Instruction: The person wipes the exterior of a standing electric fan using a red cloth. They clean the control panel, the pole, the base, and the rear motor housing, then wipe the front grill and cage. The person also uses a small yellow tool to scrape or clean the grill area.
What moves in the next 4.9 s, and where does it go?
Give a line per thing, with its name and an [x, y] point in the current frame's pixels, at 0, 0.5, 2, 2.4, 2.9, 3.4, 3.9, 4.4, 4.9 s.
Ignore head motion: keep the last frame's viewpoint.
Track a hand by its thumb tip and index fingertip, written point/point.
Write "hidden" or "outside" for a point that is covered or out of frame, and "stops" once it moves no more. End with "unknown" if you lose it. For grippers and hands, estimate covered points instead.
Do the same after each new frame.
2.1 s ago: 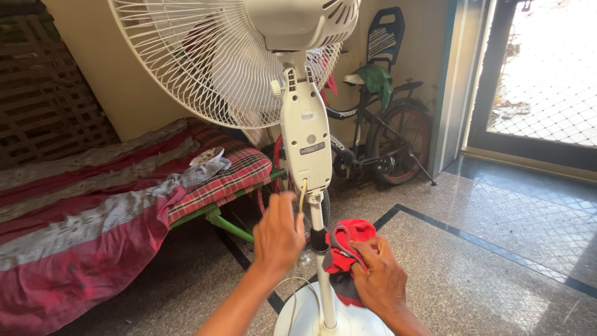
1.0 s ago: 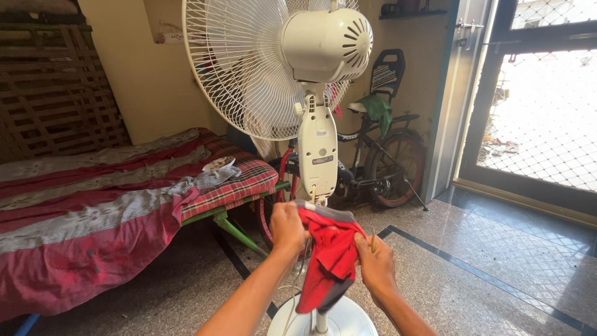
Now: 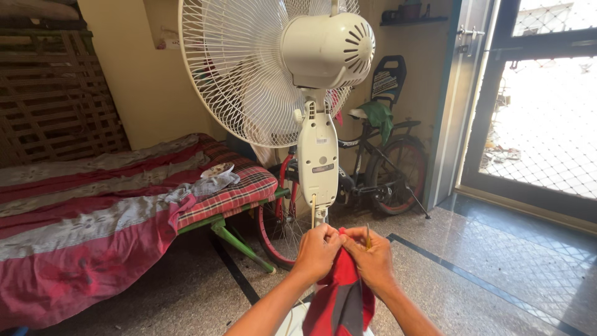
red and grey cloth: [342, 294] [352, 281] [351, 274] [342, 271] [346, 271] [340, 272] [345, 276] [335, 271] [349, 273]
small yellow tool: [368, 237] [348, 220] [348, 219] [343, 214] [338, 212] hidden hidden hidden hidden
left hand: [338, 233]/[336, 238] [324, 222]/[323, 218] [325, 214]/[321, 212] [319, 202]/[292, 180] [318, 212]/[300, 181] [317, 211]/[300, 179] [323, 209]/[298, 184] [315, 211]/[298, 183] [315, 211]/[302, 181]
right hand: [344, 238]/[342, 235] [337, 222]/[335, 217] [338, 215]/[338, 208] [333, 210]/[336, 206] [329, 210]/[333, 208] [331, 209]/[336, 208] [335, 228]/[328, 207] [331, 209]/[343, 209] [330, 214]/[337, 211]

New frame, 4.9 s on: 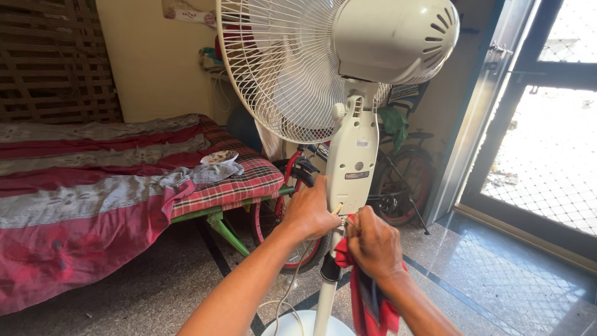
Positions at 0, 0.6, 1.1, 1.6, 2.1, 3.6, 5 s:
red and grey cloth: [368, 294] [358, 294] [358, 288] [355, 289] [364, 295] [379, 296] [363, 305]
small yellow tool: hidden hidden [395, 232] [380, 244] hidden hidden [388, 250]
left hand: [336, 219]/[323, 183] [337, 220]/[323, 182] [338, 219]/[320, 184] [342, 233]/[337, 230] [339, 229]/[322, 215] [329, 223]/[326, 188] [347, 260]/[347, 248]
right hand: [352, 225]/[362, 223] [353, 221]/[365, 222] [363, 229]/[380, 235] [347, 242]/[355, 235] [355, 228]/[357, 222] [346, 231]/[348, 221] [355, 253]/[355, 252]

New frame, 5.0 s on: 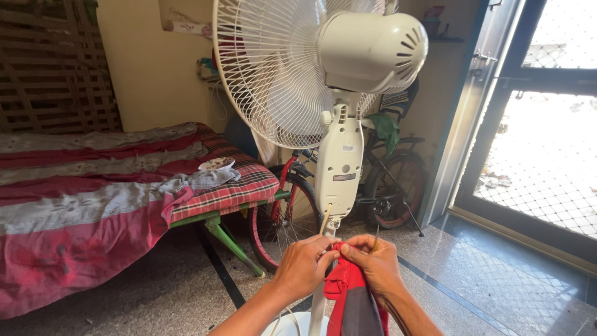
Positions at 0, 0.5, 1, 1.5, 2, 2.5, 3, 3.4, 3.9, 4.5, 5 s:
red and grey cloth: [353, 294] [337, 304] [351, 292] [347, 291] [345, 296] [325, 298] [337, 291] [362, 287] [347, 285] [345, 288] [352, 286]
small yellow tool: [375, 243] [366, 239] [358, 235] [349, 230] [329, 236] hidden hidden hidden [347, 220] [326, 231] hidden
left hand: [335, 251]/[336, 240] [334, 239]/[329, 250] [328, 229]/[311, 204] [324, 218]/[313, 171] [320, 221]/[318, 180] [329, 221]/[320, 180] [325, 223]/[318, 179] [333, 227]/[319, 201] [335, 227]/[328, 218] [331, 230]/[328, 220] [336, 229]/[329, 219]
right hand: [345, 246]/[345, 246] [336, 261]/[342, 243] [343, 232]/[345, 223] [339, 228]/[343, 218] [338, 242]/[339, 225] [336, 228]/[342, 225] [339, 239]/[339, 235] [355, 229]/[358, 219] [341, 219]/[342, 211] [331, 229]/[329, 217] [346, 218]/[346, 214]

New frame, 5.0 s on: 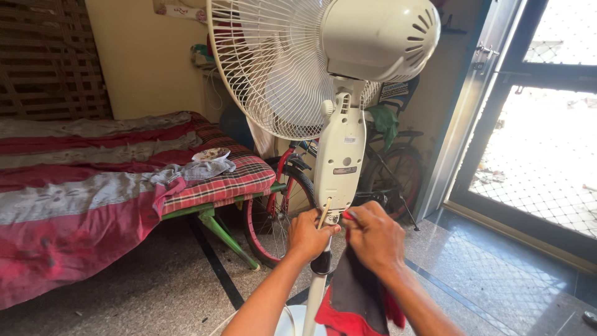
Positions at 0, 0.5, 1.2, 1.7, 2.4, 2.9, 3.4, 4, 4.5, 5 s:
red and grey cloth: [354, 291] [367, 257] [338, 246] [333, 258] [351, 249] [350, 259] [361, 252] [361, 258] [366, 253] [366, 225]
small yellow tool: hidden hidden hidden [348, 164] [359, 183] [366, 196] [354, 161] [349, 169] hidden hidden
left hand: [337, 228]/[330, 218] [335, 228]/[326, 217] [303, 181]/[290, 165] [299, 172]/[282, 159] [307, 140]/[305, 135] [310, 139]/[300, 135] [236, 95]/[230, 89] [235, 93]/[229, 87] [340, 177]/[315, 159] [348, 168]/[325, 161]
right hand: [348, 219]/[349, 214] [361, 184]/[366, 175] [320, 162]/[381, 142] [314, 176]/[364, 163] [365, 170]/[362, 181] [338, 201]/[346, 203] [323, 174]/[365, 142] [321, 184]/[366, 148] [346, 172]/[368, 148] [373, 133]/[377, 119]

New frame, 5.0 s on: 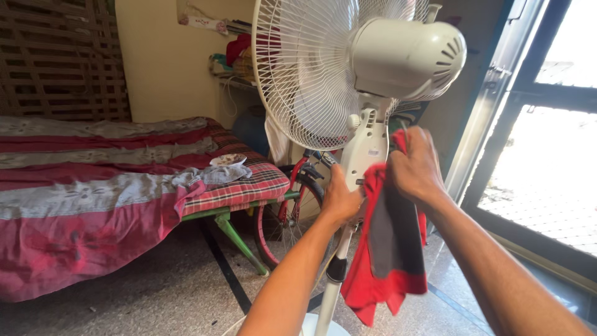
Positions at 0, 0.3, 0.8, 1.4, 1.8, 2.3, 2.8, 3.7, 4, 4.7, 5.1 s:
red and grey cloth: [388, 238] [375, 224] [376, 223] [380, 274] [343, 276] [349, 308] [363, 314] outside outside outside [342, 326]
small yellow tool: hidden hidden hidden [419, 232] hidden hidden hidden outside outside hidden hidden
left hand: [368, 181]/[345, 174] [367, 186]/[345, 177] [360, 197]/[344, 180] [374, 193]/[350, 177] [377, 194]/[354, 177] [352, 213]/[332, 193] [355, 276]/[335, 254] [353, 268]/[341, 262] [351, 268]/[342, 264] outside outside
right hand: [397, 149]/[402, 137] [378, 140]/[376, 128] [368, 153]/[367, 137] [398, 225]/[399, 225] [348, 257]/[352, 247] [350, 285]/[356, 289] [363, 282]/[364, 292] outside outside outside outside/[332, 331]

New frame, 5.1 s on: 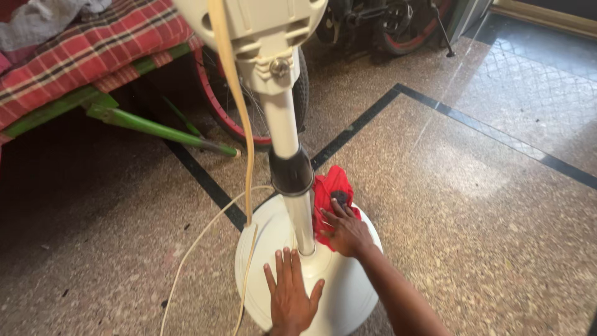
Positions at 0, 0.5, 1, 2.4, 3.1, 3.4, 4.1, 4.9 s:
red and grey cloth: [333, 201] [336, 180] [337, 245] [337, 188] [315, 270] [281, 252] [270, 207] [329, 258]
cream fan power cord: [249, 205] [249, 205] [249, 205] [249, 205] [259, 210] [252, 222] [247, 223] [258, 211]
left hand: [322, 282]/[291, 253] [321, 279]/[291, 251] [307, 268]/[292, 244] [316, 308]/[285, 244] [270, 263]/[269, 247] [256, 266]/[249, 239] [275, 285]/[245, 245] [266, 282]/[287, 244]
right hand: [319, 233]/[322, 208] [320, 207]/[329, 196] [335, 290]/[327, 256] [316, 220]/[319, 196] [299, 310]/[300, 280] [262, 279]/[269, 248] [252, 243]/[260, 217] [327, 276]/[338, 252]

